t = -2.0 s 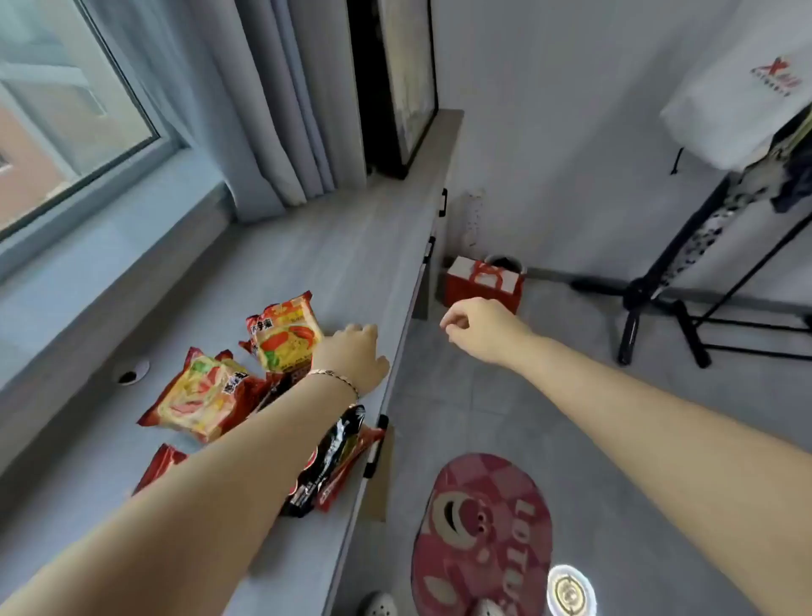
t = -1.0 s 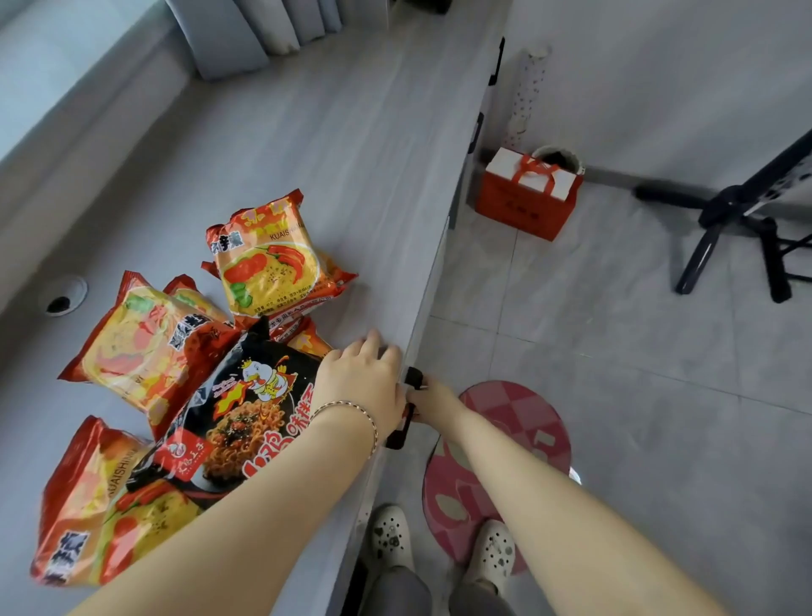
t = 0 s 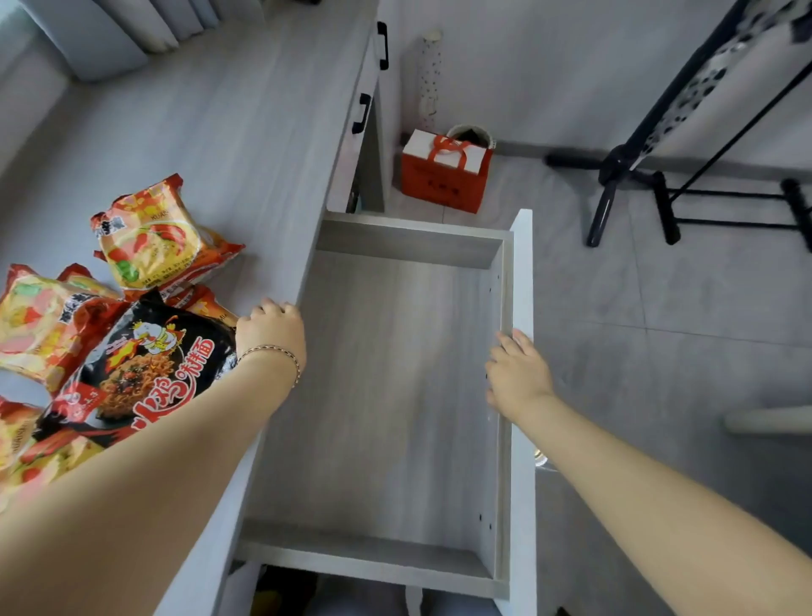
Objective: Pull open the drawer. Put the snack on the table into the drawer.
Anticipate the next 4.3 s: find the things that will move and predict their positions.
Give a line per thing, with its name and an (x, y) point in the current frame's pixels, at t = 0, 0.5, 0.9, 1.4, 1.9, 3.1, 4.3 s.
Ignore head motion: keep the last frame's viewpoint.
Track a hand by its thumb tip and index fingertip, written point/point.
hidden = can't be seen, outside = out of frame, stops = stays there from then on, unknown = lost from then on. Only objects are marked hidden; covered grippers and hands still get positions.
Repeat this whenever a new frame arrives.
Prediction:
gray wooden drawer: (387, 400) (425, 396) stops
black noodle packet: (140, 372) (140, 372) (161, 385) (197, 387) (289, 411) (378, 391) (378, 391)
orange snack packet 1: (203, 307) (203, 307) (203, 307) (246, 353) (310, 359) (424, 350) (424, 350)
orange snack packet 2: (148, 236) (148, 236) (148, 236) (148, 236) (148, 236) (148, 236) (397, 324)
orange snack packet 3: (44, 324) (44, 324) (44, 324) (44, 324) (44, 324) (44, 324) (164, 295)
left hand: (282, 343)/(278, 301) (300, 310)/(291, 277) (226, 386)/(149, 302) (241, 418)/(168, 306) (303, 456)/(266, 322) (316, 291)/(317, 275) (219, 326)/(146, 237)
right hand: (487, 382)/(488, 360) (503, 394)/(501, 375) (258, 332)/(260, 308) (240, 316)/(254, 342) (304, 347)/(286, 378) (380, 298)/(381, 281) (377, 349)/(424, 313)

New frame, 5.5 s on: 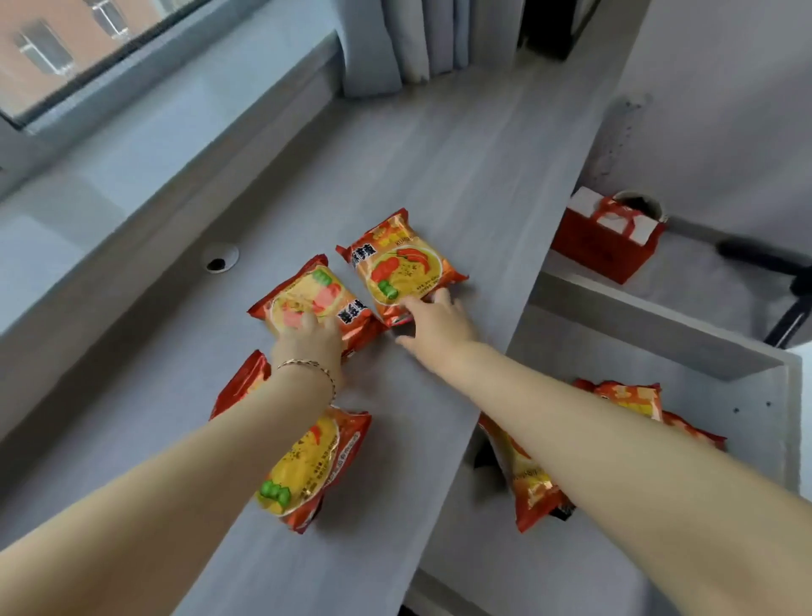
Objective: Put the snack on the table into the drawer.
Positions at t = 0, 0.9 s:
orange snack packet 4: (401, 267) (627, 406)
orange snack packet 5: (315, 307) (551, 420)
left hand: (335, 371)/(326, 327) (534, 366)/(525, 391)
right hand: (398, 330)/(404, 302) (660, 360)/(659, 384)

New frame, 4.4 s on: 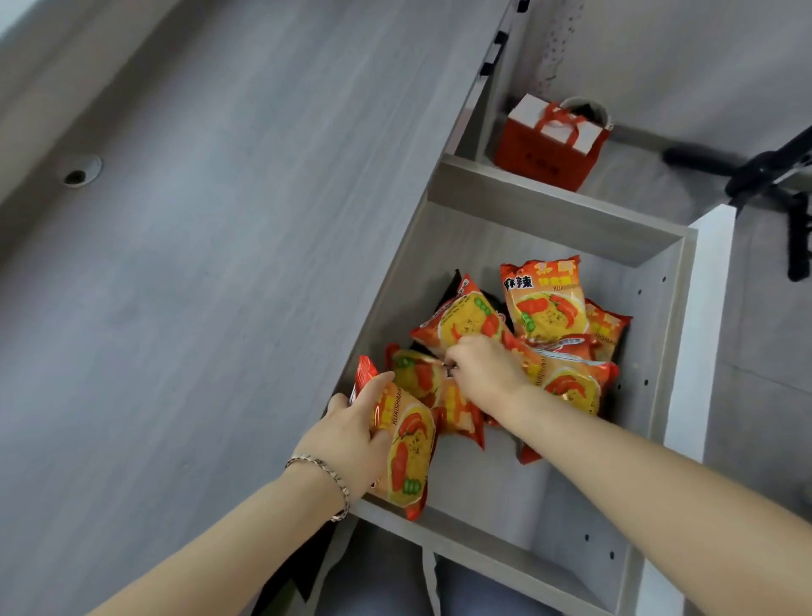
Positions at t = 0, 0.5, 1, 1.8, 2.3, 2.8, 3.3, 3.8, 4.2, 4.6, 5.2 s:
orange snack packet 3: (438, 391) (452, 364) (435, 368) (427, 373) (435, 368) (396, 439) (381, 447) (374, 436) stops
orange snack packet 4: (571, 349) (571, 349) (571, 349) (571, 349) (571, 349) (571, 349) (571, 349) (571, 349) (571, 349) (571, 349) (564, 368)
orange snack packet 6: (558, 387) (558, 387) (558, 387) (558, 387) (558, 387) (558, 387) (558, 387) (558, 368) (496, 437) (459, 472) (408, 489)
orange snack packet 7: (396, 442) (406, 439) (372, 436) (366, 437) (384, 448) hidden hidden hidden hidden hidden hidden
left hand: (385, 416)/(395, 361) (380, 426)/(397, 363) (376, 439)/(385, 380) (422, 444)/(392, 398) (442, 375)/(409, 347) (383, 402)/(386, 391) (402, 406)/(393, 395) (412, 443)/(395, 397) (419, 434)/(398, 395) (419, 430)/(395, 394) (418, 431)/(390, 392)
right hand: (462, 358)/(449, 357) (440, 395)/(443, 379) (409, 437)/(396, 418) (422, 373)/(446, 350) (470, 370)/(483, 366) (411, 412)/(417, 407) (411, 405)/(407, 403) (496, 401)/(545, 322) (455, 486)/(462, 382) (444, 441)/(455, 429) (514, 374)/(603, 345)

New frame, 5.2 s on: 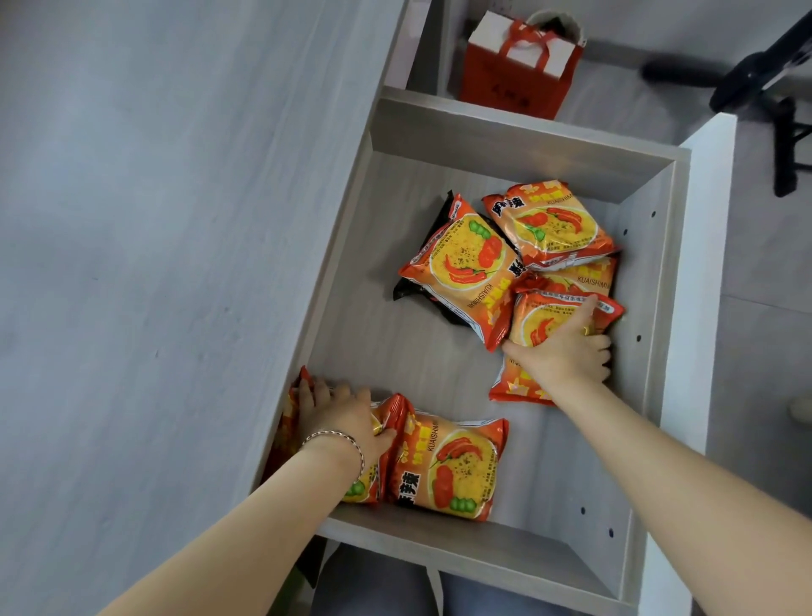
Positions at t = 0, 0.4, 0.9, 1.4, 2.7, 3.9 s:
orange snack packet 1: (577, 277) (577, 277) (577, 277) (577, 277) (577, 277) (596, 274)
orange snack packet 4: (552, 343) (513, 363) (456, 477) stops
orange snack packet 5: (466, 267) (466, 267) (466, 267) (466, 267) (378, 332) (411, 388)
left hand: (394, 423)/(361, 381) (504, 405)/(489, 341) (444, 423)/(449, 412) (434, 373)/(431, 363) (369, 351)/(352, 300) (451, 311)/(456, 294)
right hand: (496, 345)/(594, 299) (484, 340)/(559, 333) (472, 422)/(467, 422) (499, 316)/(517, 320) (390, 328)/(399, 305) (580, 327)/(568, 320)

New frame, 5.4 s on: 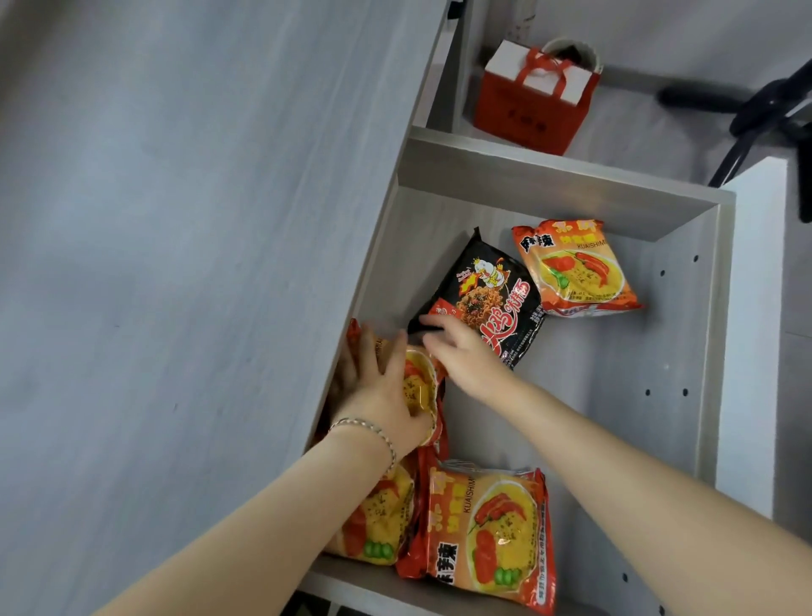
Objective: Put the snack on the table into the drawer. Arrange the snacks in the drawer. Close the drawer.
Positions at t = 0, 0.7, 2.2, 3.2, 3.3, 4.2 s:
gray wooden drawer: (520, 394) (520, 394) (520, 394) (520, 394) (520, 394) (400, 379)
black noodle packet: (485, 302) (485, 302) (452, 269) (429, 296) (429, 296) hidden
orange snack packet 2: (575, 267) (575, 264) (493, 422) (493, 422) (493, 422) hidden
left hand: (423, 403)/(398, 325) (453, 391)/(412, 329) (447, 385)/(396, 307) (433, 311)/(440, 263) (396, 311)/(387, 242) (338, 305)/(349, 258)
right hand: (422, 335)/(411, 319) (538, 284)/(607, 240) (489, 284)/(497, 290) (629, 345)/(615, 322) (680, 362)/(691, 315) (497, 319)/(488, 319)

